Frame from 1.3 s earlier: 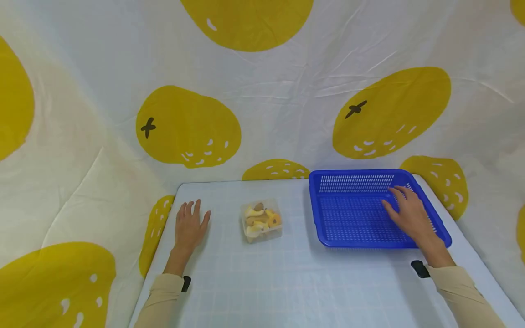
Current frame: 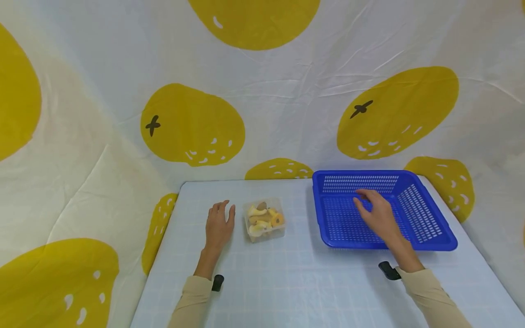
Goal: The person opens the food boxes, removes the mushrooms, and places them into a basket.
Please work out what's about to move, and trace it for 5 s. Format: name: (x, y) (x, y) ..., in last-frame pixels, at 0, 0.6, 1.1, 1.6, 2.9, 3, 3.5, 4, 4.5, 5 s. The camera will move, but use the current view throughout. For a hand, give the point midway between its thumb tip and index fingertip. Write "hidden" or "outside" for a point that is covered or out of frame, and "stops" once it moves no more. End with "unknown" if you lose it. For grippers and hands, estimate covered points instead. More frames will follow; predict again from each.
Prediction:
left hand: (229, 206) (237, 206) (242, 207) (243, 207) (251, 223) (251, 224) stops
right hand: (357, 198) (339, 199) (323, 203) (306, 207) (273, 236) (273, 236) (269, 234) stops

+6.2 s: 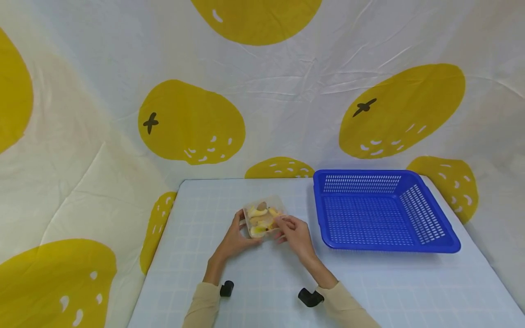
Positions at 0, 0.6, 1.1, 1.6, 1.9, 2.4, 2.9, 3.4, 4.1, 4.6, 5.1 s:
pale flat-capped mushroom with curved stem: (258, 212) (258, 212) (258, 212) (258, 212) (258, 212) (258, 212) (258, 212) (258, 212) (258, 212) (260, 219) (268, 217)
left hand: (253, 225) (244, 215) (244, 215) (244, 216) (243, 217) (244, 219) (245, 221) (245, 220) (245, 219) stops
right hand: (275, 221) (281, 206) (279, 201) (275, 192) (273, 185) (273, 180) (275, 185) (274, 191) (260, 214) (257, 223) (264, 219)

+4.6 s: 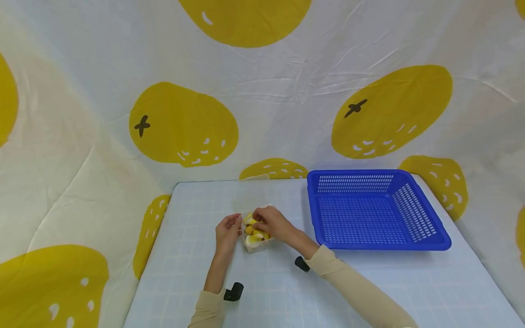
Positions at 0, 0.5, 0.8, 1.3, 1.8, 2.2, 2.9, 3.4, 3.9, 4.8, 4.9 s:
pale flat-capped mushroom with curved stem: (252, 220) (259, 218) (268, 212) (285, 202) (305, 191) (316, 190) (326, 193) (323, 197) (324, 203) (324, 207) (324, 207)
right hand: (251, 224) (258, 221) (269, 215) (286, 205) (308, 195) (319, 193) (329, 198) (328, 203) stops

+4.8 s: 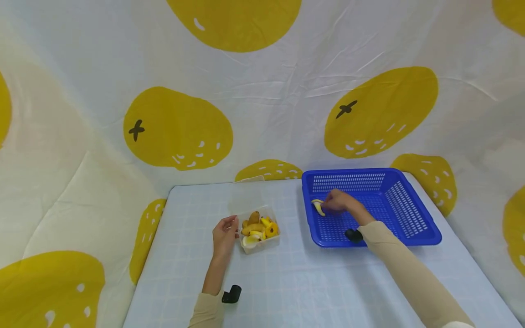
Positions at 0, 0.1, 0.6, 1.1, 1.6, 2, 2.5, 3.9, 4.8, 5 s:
yellow mushroom with dark-centered cap: (270, 228) (270, 228) (270, 228) (270, 228) (270, 228) (270, 228) (266, 226) (283, 213) (315, 200) (320, 198)
right hand: (325, 209) (324, 206) (314, 195) (296, 198) (277, 208) (267, 215) (263, 224) (279, 208) (315, 194) (321, 192)

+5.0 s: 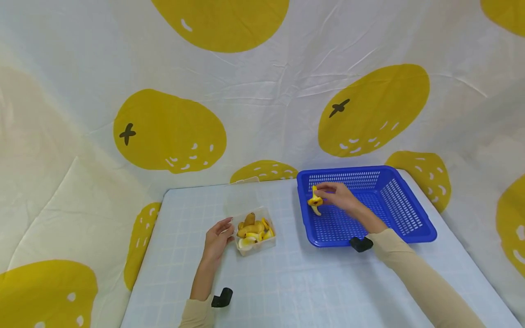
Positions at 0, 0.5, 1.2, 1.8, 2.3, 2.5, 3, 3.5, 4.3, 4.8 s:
yellow mushroom with dark-centered cap: (315, 198) (323, 196) (327, 206) stops
right hand: (315, 192) (322, 191) (327, 202) (327, 201) (325, 196) (321, 195) (308, 194) (290, 199) (262, 218) (251, 234)

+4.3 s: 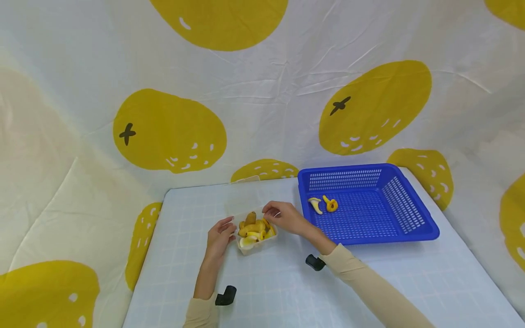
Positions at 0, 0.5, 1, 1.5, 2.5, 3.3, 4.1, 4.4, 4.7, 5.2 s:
yellow mushroom with dark-centered cap: (255, 236) (255, 236) (254, 235) (257, 229) (289, 210) (322, 207) (323, 223) stops
right hand: (263, 217) (252, 233) (251, 236) (253, 224) (287, 204) (323, 199) (324, 218) (322, 223) (321, 220) (313, 209)

